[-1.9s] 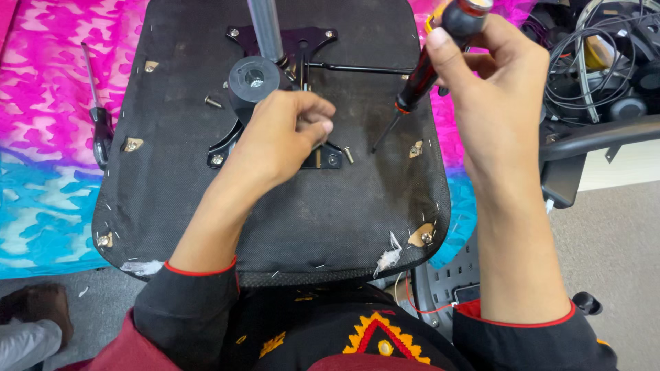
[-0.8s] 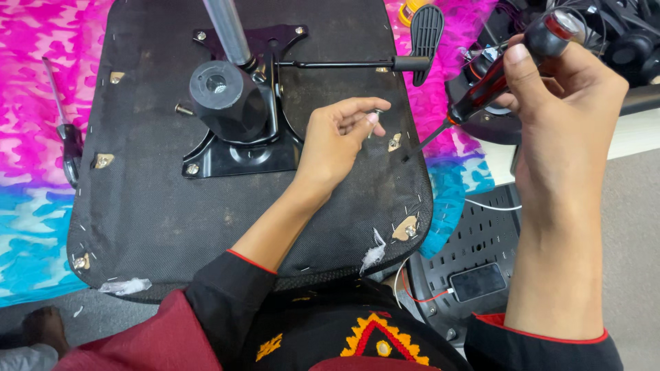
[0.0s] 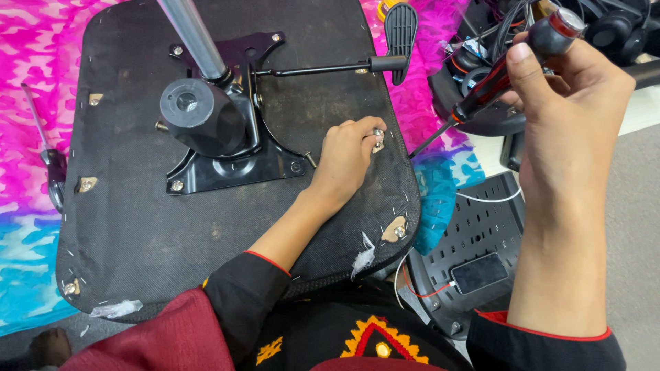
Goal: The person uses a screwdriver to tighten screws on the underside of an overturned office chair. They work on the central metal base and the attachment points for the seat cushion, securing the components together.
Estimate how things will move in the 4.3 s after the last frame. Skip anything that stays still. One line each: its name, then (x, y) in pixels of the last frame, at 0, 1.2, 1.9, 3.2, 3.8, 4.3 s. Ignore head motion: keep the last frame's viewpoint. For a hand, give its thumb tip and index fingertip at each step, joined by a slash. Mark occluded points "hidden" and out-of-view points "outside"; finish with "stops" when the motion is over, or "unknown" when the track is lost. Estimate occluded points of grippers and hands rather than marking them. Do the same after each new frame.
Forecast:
red and black screwdriver: (486, 91) (444, 66) (429, 62) (403, 62) (429, 68) (423, 62)
left hand: (376, 135)/(383, 126) (381, 143)/(382, 131) (380, 144)/(382, 130) (390, 143)/(382, 147) (389, 145)/(386, 140) (388, 145)/(385, 142)
right hand: (513, 45)/(516, 35) (460, 36)/(478, 8) (434, 33)/outside (400, 27)/outside (417, 40)/(463, 16) (422, 57)/outside

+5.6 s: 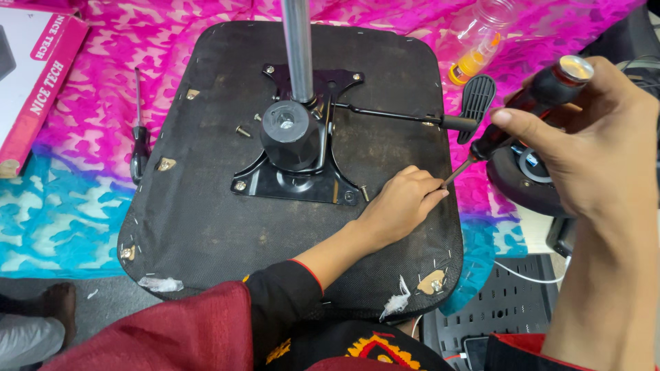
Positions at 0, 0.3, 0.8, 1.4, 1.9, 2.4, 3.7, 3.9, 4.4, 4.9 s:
left hand: (445, 196)/(439, 193) (446, 198)/(443, 186) (498, 159)/(500, 129) (511, 161)/(511, 140) (492, 151)/(483, 138) (498, 159)/(491, 138) (498, 168)/(498, 130) (496, 162)/(494, 124) (491, 148)/(492, 144) (487, 157)/(480, 138)
right hand: (502, 113)/(530, 91) (487, 106)/(528, 104) (492, 104)/(537, 99) (511, 123)/(531, 100) (530, 128)/(547, 74) (493, 116)/(531, 88) (515, 128)/(537, 101) (499, 126)/(541, 101) (523, 123)/(532, 100) (520, 144)/(545, 79)

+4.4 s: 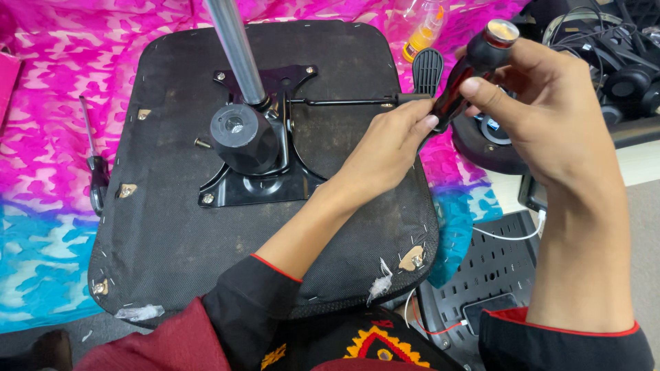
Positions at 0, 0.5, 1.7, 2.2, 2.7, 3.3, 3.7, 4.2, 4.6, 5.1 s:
left hand: (440, 116)/(442, 112) (438, 126)/(430, 109) (450, 134)/(446, 117) (452, 130)/(441, 105) (438, 124)/(432, 84) (453, 137)/(442, 115) (451, 131)/(442, 99) (453, 138)/(447, 108) (449, 136)/(442, 119) (441, 140)/(439, 124)
right hand: (461, 85)/(466, 62) (459, 106)/(470, 38) (437, 105)/(472, 60) (437, 102)/(457, 73) (463, 95)/(471, 36) (435, 102)/(474, 58) (445, 95)/(457, 62) (466, 112)/(480, 27) (436, 98)/(454, 78) (454, 94)/(457, 45)

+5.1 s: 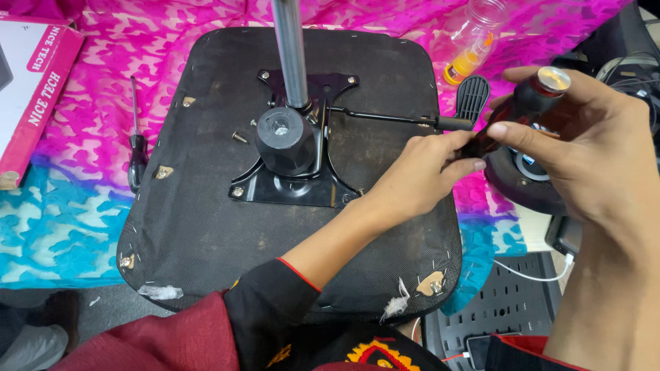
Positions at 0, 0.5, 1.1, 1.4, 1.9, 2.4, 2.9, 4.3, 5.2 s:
left hand: (476, 165)/(475, 149) (487, 166)/(471, 165) (483, 161)/(465, 158) (487, 166)/(474, 156) (486, 168)/(474, 162) (482, 168)/(470, 162) (485, 165)/(473, 156) (485, 167)/(476, 159) (481, 162)/(480, 148)
right hand: (500, 124)/(510, 76) (501, 141)/(516, 61) (491, 132)/(509, 69) (487, 135)/(503, 90) (504, 143)/(506, 85) (502, 144)/(510, 87) (479, 136)/(488, 91) (504, 129)/(539, 46) (485, 119)/(513, 95)

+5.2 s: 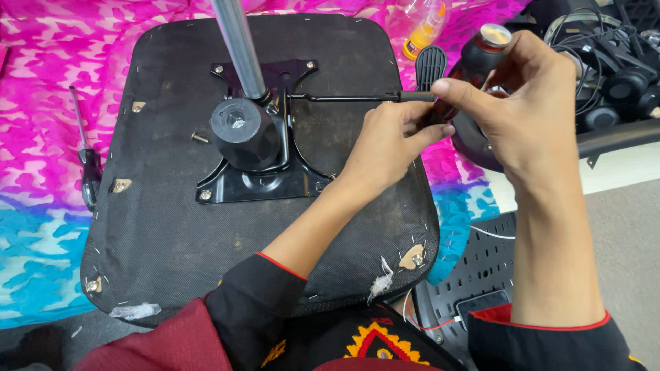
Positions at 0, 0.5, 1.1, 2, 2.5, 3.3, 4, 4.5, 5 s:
red and black screwdriver: (450, 100) (450, 102) (453, 103) (453, 104) (450, 107) (447, 105) (444, 103) (446, 105) (462, 108)
right hand: (445, 88)/(468, 62) (448, 93)/(468, 61) (447, 96)/(480, 49) (434, 89)/(476, 70) (459, 94)/(477, 44) (465, 103)/(464, 50) (454, 103)/(467, 51) (436, 99)/(468, 77) (467, 114)/(490, 40)

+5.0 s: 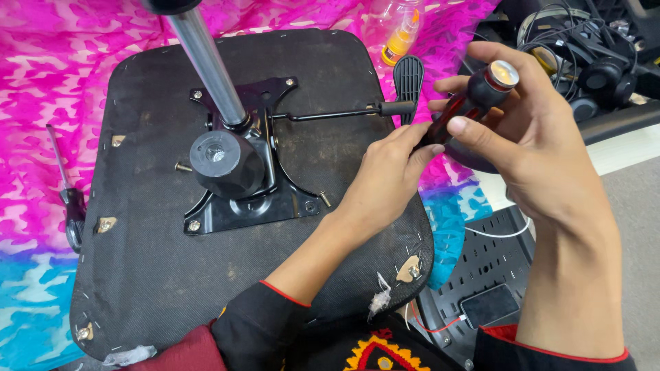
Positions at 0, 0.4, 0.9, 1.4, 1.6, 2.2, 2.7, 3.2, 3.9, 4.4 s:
left hand: (436, 148)/(435, 126) (449, 159)/(440, 136) (440, 153)/(433, 138) (438, 146)/(434, 132) (443, 149)/(440, 128) (441, 150)/(437, 133) (447, 156)/(440, 132) (435, 149)/(432, 137) (437, 152)/(433, 136) (445, 153)/(438, 131)
right hand: (454, 129)/(470, 55) (433, 129)/(451, 101) (449, 129)/(453, 74) (456, 126)/(468, 60) (440, 110)/(461, 65) (454, 124)/(471, 69) (428, 103)/(453, 108) (456, 119)/(462, 53) (455, 119)/(459, 42) (429, 107)/(459, 91)

